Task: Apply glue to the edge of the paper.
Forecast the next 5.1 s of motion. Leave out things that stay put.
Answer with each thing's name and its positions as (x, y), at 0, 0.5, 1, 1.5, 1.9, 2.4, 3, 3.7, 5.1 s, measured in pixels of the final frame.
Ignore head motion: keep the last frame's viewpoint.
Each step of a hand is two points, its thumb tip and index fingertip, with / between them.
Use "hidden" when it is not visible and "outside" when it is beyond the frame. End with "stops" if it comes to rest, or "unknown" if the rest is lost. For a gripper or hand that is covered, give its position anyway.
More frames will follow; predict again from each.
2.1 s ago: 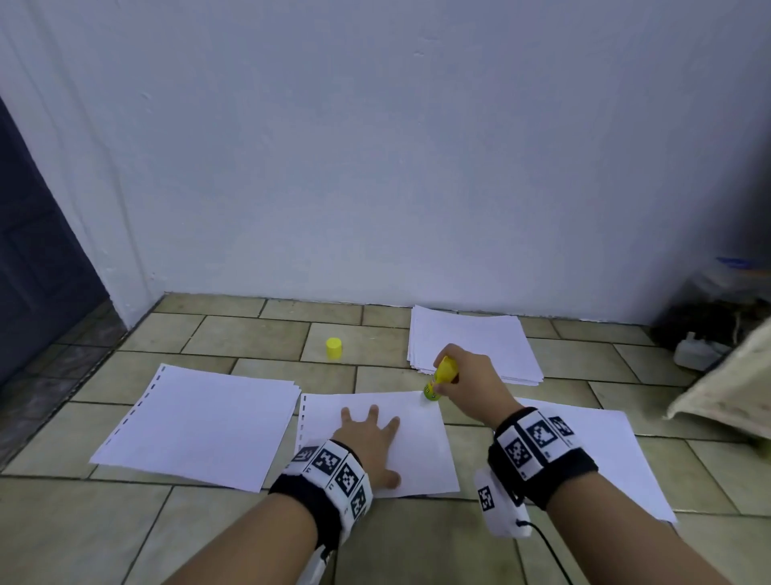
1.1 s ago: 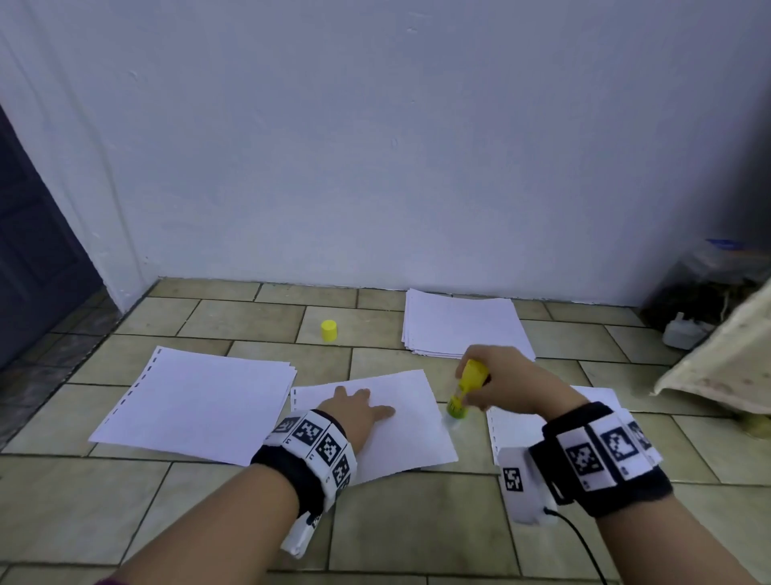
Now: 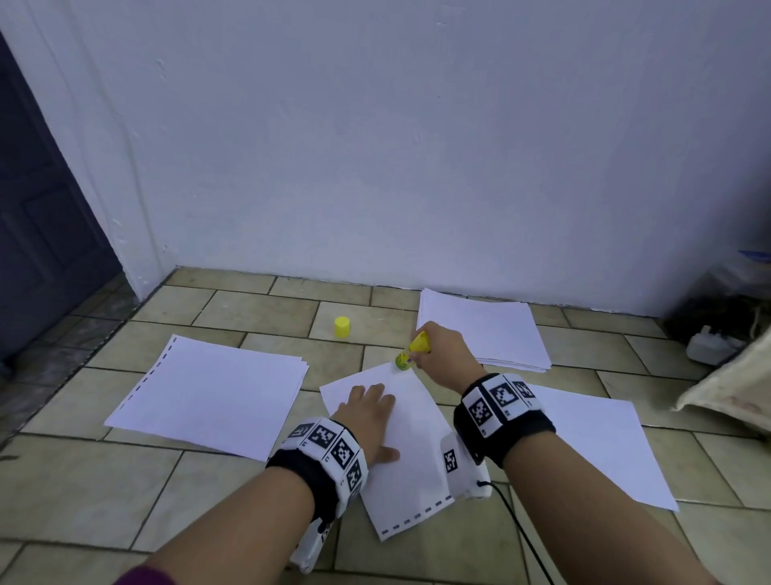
yellow glue stick: (413, 350) (456, 421) (487, 399) (461, 365) (426, 353) (464, 408) (469, 358) (410, 349) (448, 332)
white perforated paper sheet: (394, 444) (398, 443) (398, 448) (383, 427) (382, 427) (384, 426) (390, 453) (390, 446) (409, 422)
left hand: (396, 450)/(388, 396) (388, 439)/(403, 406) (388, 453)/(393, 411) (376, 433)/(388, 402) (376, 432)/(394, 398) (370, 427)/(394, 401) (399, 461)/(388, 408) (390, 448)/(379, 390) (358, 447)/(374, 395)
right hand: (411, 351)/(414, 340) (460, 415)/(448, 399) (483, 398)/(485, 384) (461, 366)/(461, 352) (427, 353)/(429, 341) (462, 407)/(457, 398) (469, 356)/(468, 348) (407, 353)/(409, 340) (462, 327)/(454, 334)

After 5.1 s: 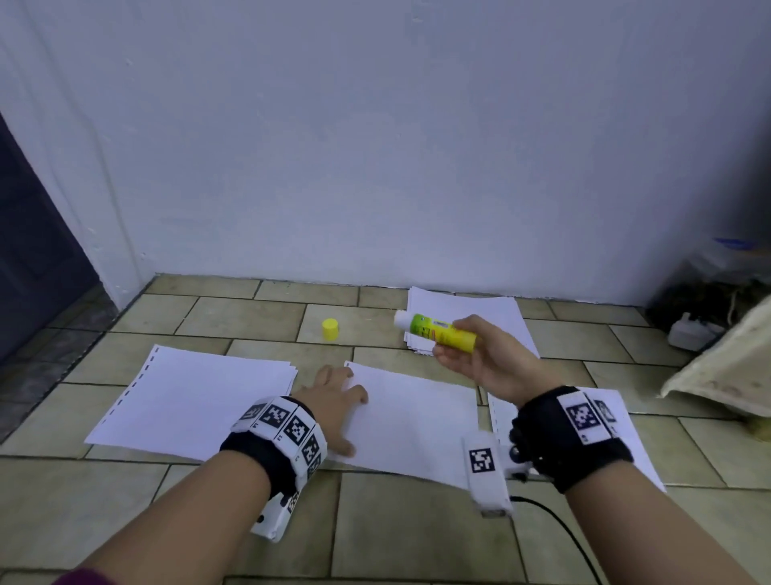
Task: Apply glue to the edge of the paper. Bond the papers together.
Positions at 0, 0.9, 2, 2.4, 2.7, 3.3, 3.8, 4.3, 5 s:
yellow glue stick: (436, 330) (377, 318) stops
white perforated paper sheet: (572, 434) (572, 434) (569, 424) (550, 402) (416, 405) (410, 408) (410, 408) (409, 411) (408, 415)
left hand: (351, 450)/(365, 396) (365, 447)/(354, 380) (365, 453)/(355, 376) (364, 454)/(356, 380) (364, 455)/(355, 384) (364, 455)/(353, 377) (354, 441)/(355, 375) (352, 446)/(347, 361) (350, 442)/(349, 384)
right hand: (451, 325)/(443, 332) (371, 336)/(385, 315) (526, 419)/(536, 399) (531, 377)/(536, 383) (400, 406)/(404, 382) (368, 404)/(386, 389) (370, 403)/(390, 390) (369, 413)/(392, 396) (362, 421)/(387, 401)

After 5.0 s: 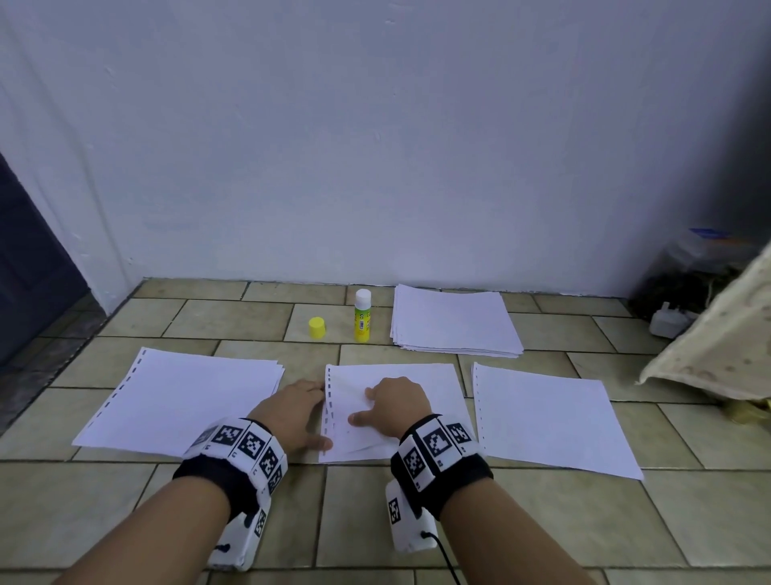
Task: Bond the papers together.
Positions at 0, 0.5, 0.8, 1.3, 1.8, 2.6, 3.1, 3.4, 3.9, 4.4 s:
white perforated paper sheet: (394, 409) (395, 410) (393, 409) (393, 411) (397, 411) (392, 416) (372, 444) (362, 442) (372, 434) (384, 440)
left hand: (337, 437)/(335, 381) (337, 439)/(331, 382) (330, 446)/(322, 381) (334, 443)/(329, 386) (334, 442)/(334, 376) (347, 427)/(324, 391) (339, 423)/(342, 412) (338, 432)/(328, 380) (335, 424)/(326, 377) (336, 412)/(316, 394)
right hand: (348, 416)/(374, 397) (349, 414)/(375, 395) (343, 410)/(370, 389) (365, 429)/(371, 384) (359, 410)/(340, 370) (424, 408)/(431, 367) (371, 425)/(390, 395) (370, 418)/(355, 392) (366, 400)/(343, 374) (385, 411)/(392, 375)

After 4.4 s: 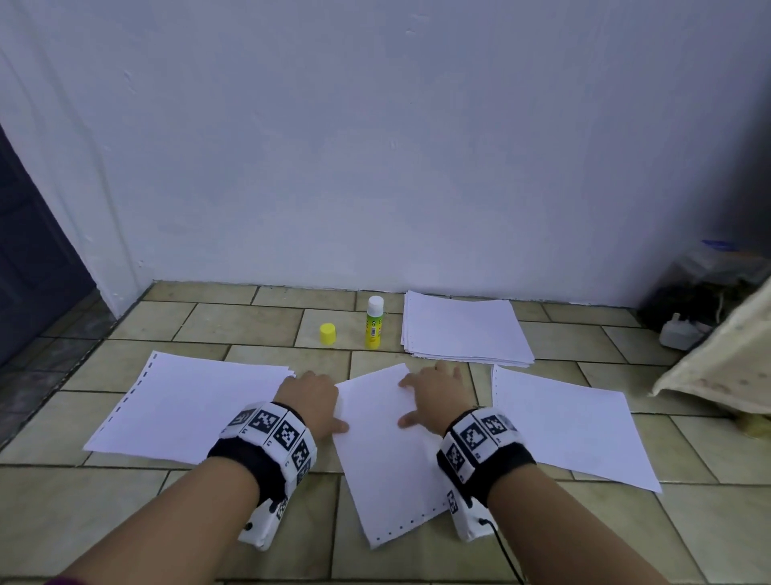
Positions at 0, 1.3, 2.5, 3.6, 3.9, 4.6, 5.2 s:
white perforated paper sheet: (396, 449) (384, 426) (394, 445) (389, 439) (387, 428) (390, 427) (395, 421)
left hand: (349, 420)/(328, 401) (334, 444)/(327, 380) (364, 441)/(351, 384) (328, 449)/(336, 407) (337, 470)/(334, 375) (341, 468)/(322, 371) (348, 457)/(323, 371)
right hand: (397, 419)/(403, 382) (401, 404)/(405, 377) (371, 426)/(353, 386) (393, 463)/(391, 402) (401, 444)/(400, 382) (427, 451)/(441, 374) (455, 442)/(446, 405)

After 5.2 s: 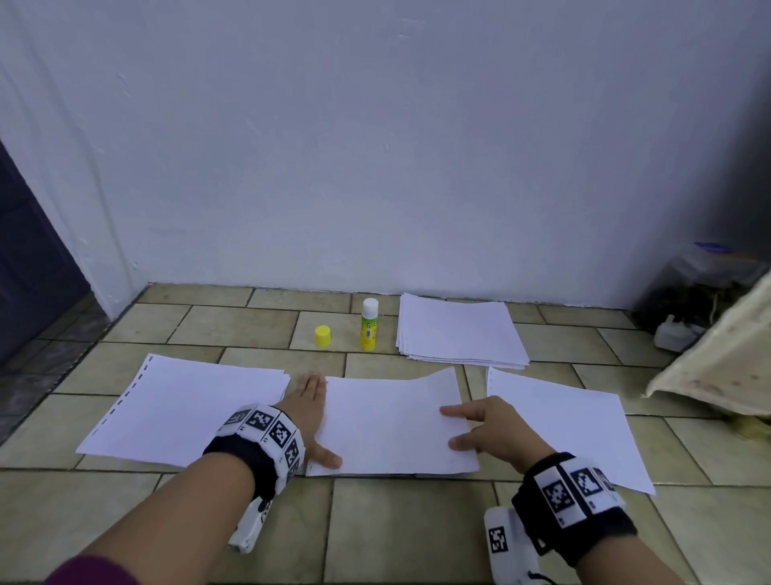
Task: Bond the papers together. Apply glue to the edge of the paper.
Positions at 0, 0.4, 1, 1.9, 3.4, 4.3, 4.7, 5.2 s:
white perforated paper sheet: (389, 423) (437, 387) (463, 323) (458, 329) stops
white perforated paper sheet: (188, 409) (188, 409) (188, 409) (188, 409) (192, 415) (357, 424) (373, 421) (371, 419)
left hand: (341, 460)/(317, 373) (337, 447)/(319, 371) (336, 449)/(319, 373) (335, 450)/(317, 375) (244, 446)/(237, 384) (367, 451)/(389, 422) (373, 456)/(394, 407) (373, 454)/(390, 413)
right hand: (449, 444)/(440, 407) (511, 401)/(493, 363) (517, 325)/(498, 311) (496, 406)/(499, 399) (493, 428)/(487, 408) (494, 416)/(477, 395) (443, 380)/(445, 363) (369, 330)/(380, 322)

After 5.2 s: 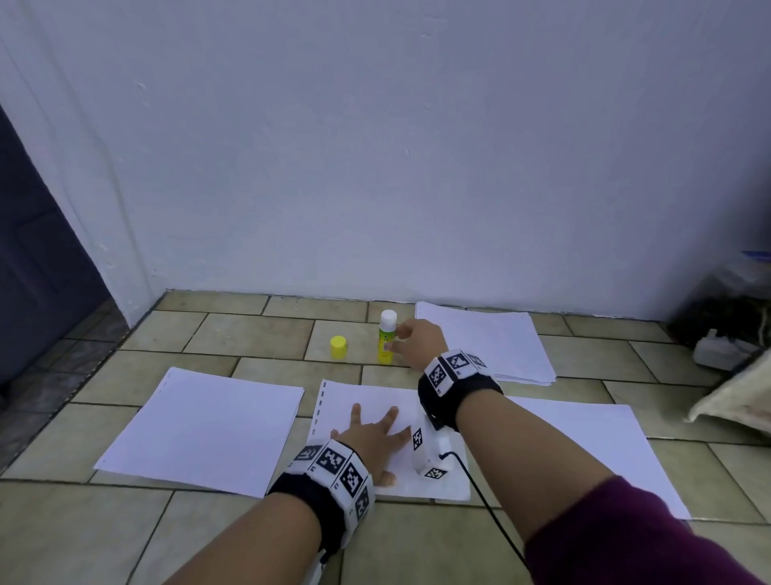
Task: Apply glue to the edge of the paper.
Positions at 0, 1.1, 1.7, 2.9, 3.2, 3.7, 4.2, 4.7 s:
yellow glue stick: (387, 337) (454, 389) (487, 416) (433, 389) (463, 442) (487, 408) (464, 378) (445, 386)
white perforated paper sheet: (388, 438) (389, 437) (392, 455) (400, 458) (402, 458) (404, 471) (393, 448) (391, 445)
left hand: (390, 476)/(408, 430) (399, 487)/(416, 422) (381, 462)/(403, 424) (384, 489)/(395, 406) (382, 490)/(395, 406) (397, 480)/(408, 420) (405, 466)/(398, 415) (403, 466)/(405, 406)
right hand: (386, 343)/(397, 333) (455, 393)/(456, 373) (484, 427)/(490, 408) (438, 391)/(432, 374) (466, 445)/(454, 425) (480, 408)/(486, 393) (457, 378)/(464, 364) (451, 387)/(446, 373)

